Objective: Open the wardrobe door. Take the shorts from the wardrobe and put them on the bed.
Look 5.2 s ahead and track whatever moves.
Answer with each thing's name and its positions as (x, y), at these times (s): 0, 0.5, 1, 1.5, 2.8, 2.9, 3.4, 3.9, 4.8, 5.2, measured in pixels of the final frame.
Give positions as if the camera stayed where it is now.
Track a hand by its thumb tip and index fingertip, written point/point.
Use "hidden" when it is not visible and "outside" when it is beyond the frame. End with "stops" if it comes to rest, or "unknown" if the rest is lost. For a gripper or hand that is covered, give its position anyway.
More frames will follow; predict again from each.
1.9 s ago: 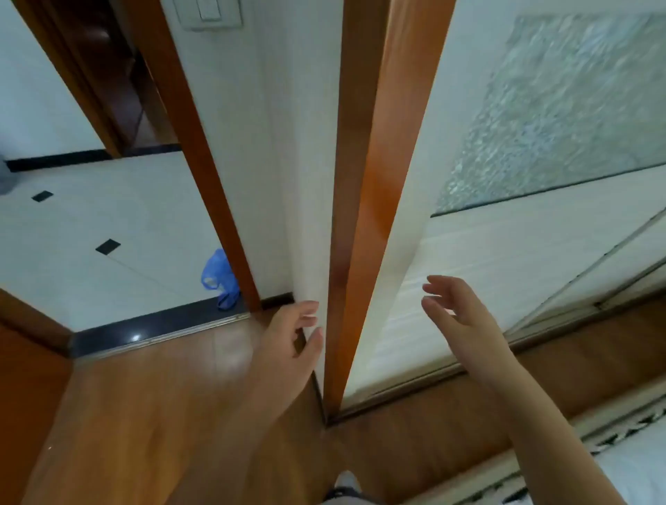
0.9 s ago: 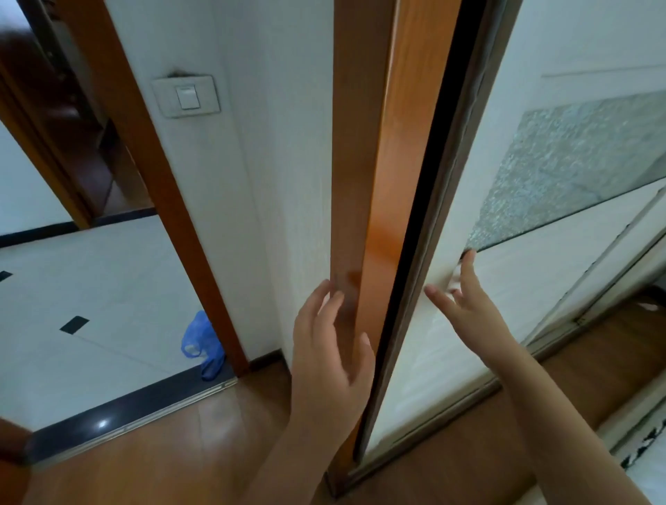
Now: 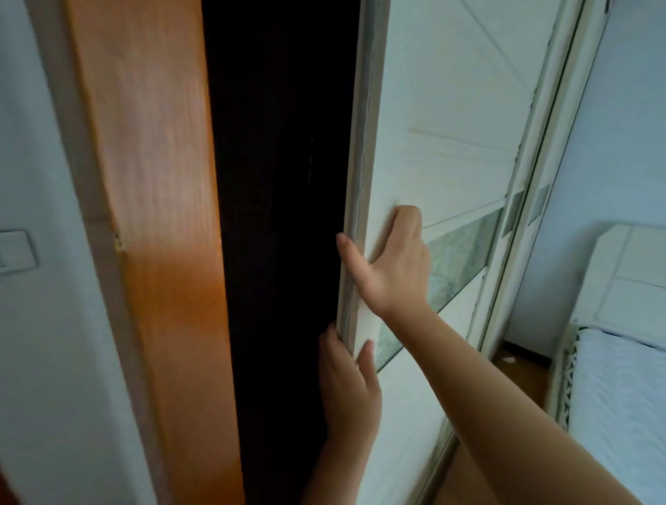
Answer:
white sliding wardrobe door: (442, 250) (484, 230) (511, 217) (521, 207) (529, 163) stops
navy shorts on a purple hanger: hidden hidden (411, 207) (411, 207) (411, 207) (411, 207) (411, 207) (399, 196) (432, 211) (501, 287)
left hand: (372, 334)/(339, 319) (432, 291)/(397, 282) (472, 260)/(436, 262) (478, 260)/(461, 256) (474, 222)/(463, 212) (452, 207)/(445, 197) (412, 137)/(406, 115) (379, 138)/(385, 125) (412, 153)/(406, 139) (476, 197)/(473, 187)
right hand: (341, 234)/(381, 227) (414, 216)/(440, 212) (452, 206)/(471, 202) (471, 199)/(487, 196) (472, 212)/(475, 206) (456, 202)/(457, 196) (403, 126)/(408, 126) (402, 125)/(412, 131) (458, 130)/(452, 136) (543, 205)/(534, 206)

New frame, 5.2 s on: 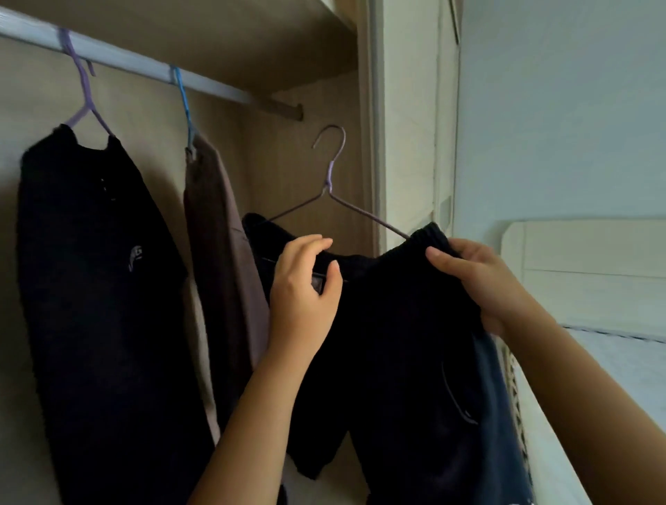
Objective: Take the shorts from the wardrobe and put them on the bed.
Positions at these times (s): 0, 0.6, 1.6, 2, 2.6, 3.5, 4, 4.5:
navy shorts on a purple hanger: (401, 375) outside outside hidden hidden hidden hidden hidden
left hand: (333, 259)/(332, 241) (453, 435)/(438, 392) outside unknown

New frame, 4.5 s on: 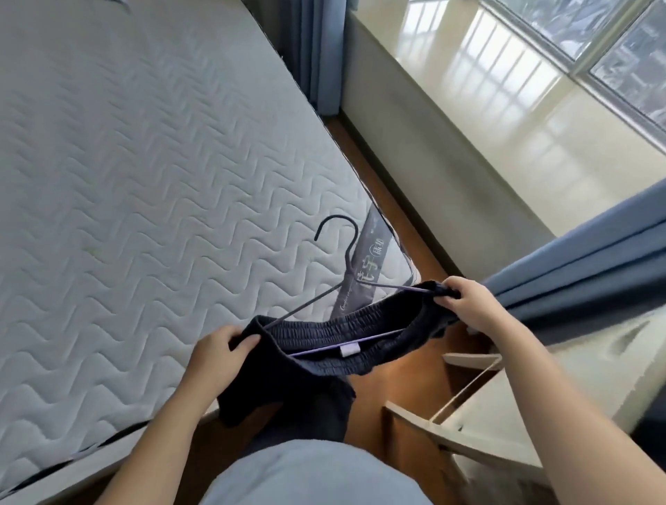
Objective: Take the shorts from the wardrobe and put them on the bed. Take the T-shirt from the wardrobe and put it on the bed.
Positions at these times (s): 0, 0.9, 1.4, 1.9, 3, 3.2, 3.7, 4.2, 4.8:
navy shorts on a purple hanger: (333, 364) (346, 271) (342, 248) (336, 248) (338, 248) (338, 248) (338, 248) (338, 248) hidden
left hand: (257, 331)/(252, 335) (274, 210)/(270, 221) (271, 187)/(266, 194) (267, 192)/(261, 199) (280, 290)/(279, 294) (275, 307)/(278, 311) (227, 438)/(235, 432) outside outside
right hand: (434, 295)/(435, 294) (389, 185)/(393, 186) (370, 165)/(371, 166) (365, 172)/(362, 171) (408, 265)/(409, 269) (401, 257)/(401, 261) (365, 288)/(369, 292) (214, 449)/(214, 459) outside

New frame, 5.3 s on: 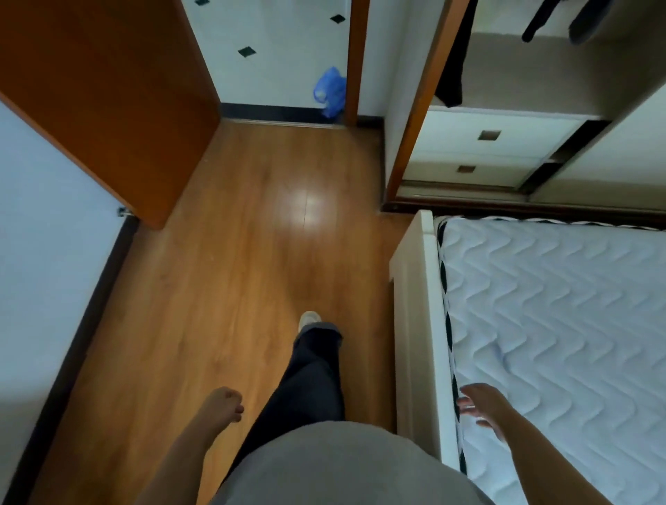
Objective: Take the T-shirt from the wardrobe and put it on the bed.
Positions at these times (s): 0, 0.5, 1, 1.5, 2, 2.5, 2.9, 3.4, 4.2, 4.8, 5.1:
mauve-gray T-shirt on a blue hanger: (590, 19) (590, 19) (590, 19) (590, 19) (590, 19) (590, 19) outside outside outside outside (611, 262)
left hand: (238, 394)/(242, 401) (304, 177)/(306, 184) outside outside outside outside outside outside outside outside outside
right hand: (464, 391)/(459, 396) (442, 204)/(436, 209) (559, 100)/(552, 107) outside outside outside outside outside outside outside outside

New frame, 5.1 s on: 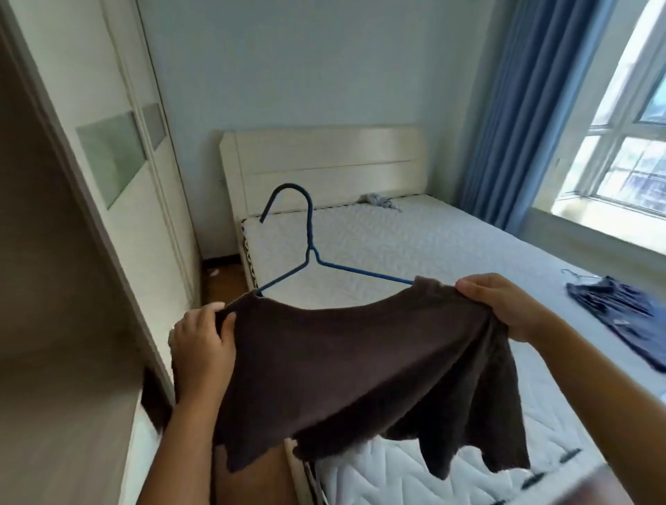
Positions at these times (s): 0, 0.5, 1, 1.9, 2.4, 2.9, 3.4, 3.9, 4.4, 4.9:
mauve-gray T-shirt on a blue hanger: (354, 375) (461, 498) outside outside outside outside (661, 337) (620, 336) (552, 305) (534, 318)
left hand: (227, 319)/(219, 312) (374, 416)/(371, 429) outside outside outside outside (607, 304)/(605, 310) (551, 300)/(549, 306) (492, 272)/(489, 278) (477, 294)/(476, 298)
right hand: (444, 285)/(450, 310) (637, 451)/outside unknown

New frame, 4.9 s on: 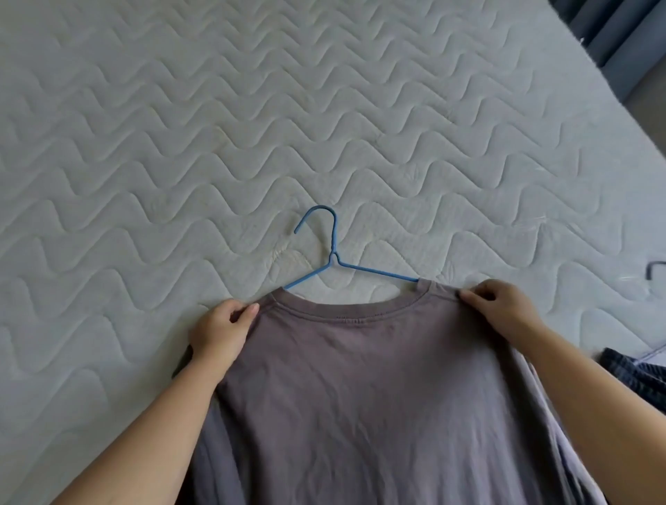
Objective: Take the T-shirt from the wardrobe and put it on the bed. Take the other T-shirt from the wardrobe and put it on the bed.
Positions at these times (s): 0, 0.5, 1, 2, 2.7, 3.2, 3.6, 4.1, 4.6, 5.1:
mauve-gray T-shirt on a blue hanger: (380, 437) outside outside outside outside hidden hidden hidden hidden hidden
left hand: (251, 304)/(248, 314) outside/(220, 481) outside unknown
right hand: (458, 291)/(466, 302) (514, 459)/(519, 411) outside unknown

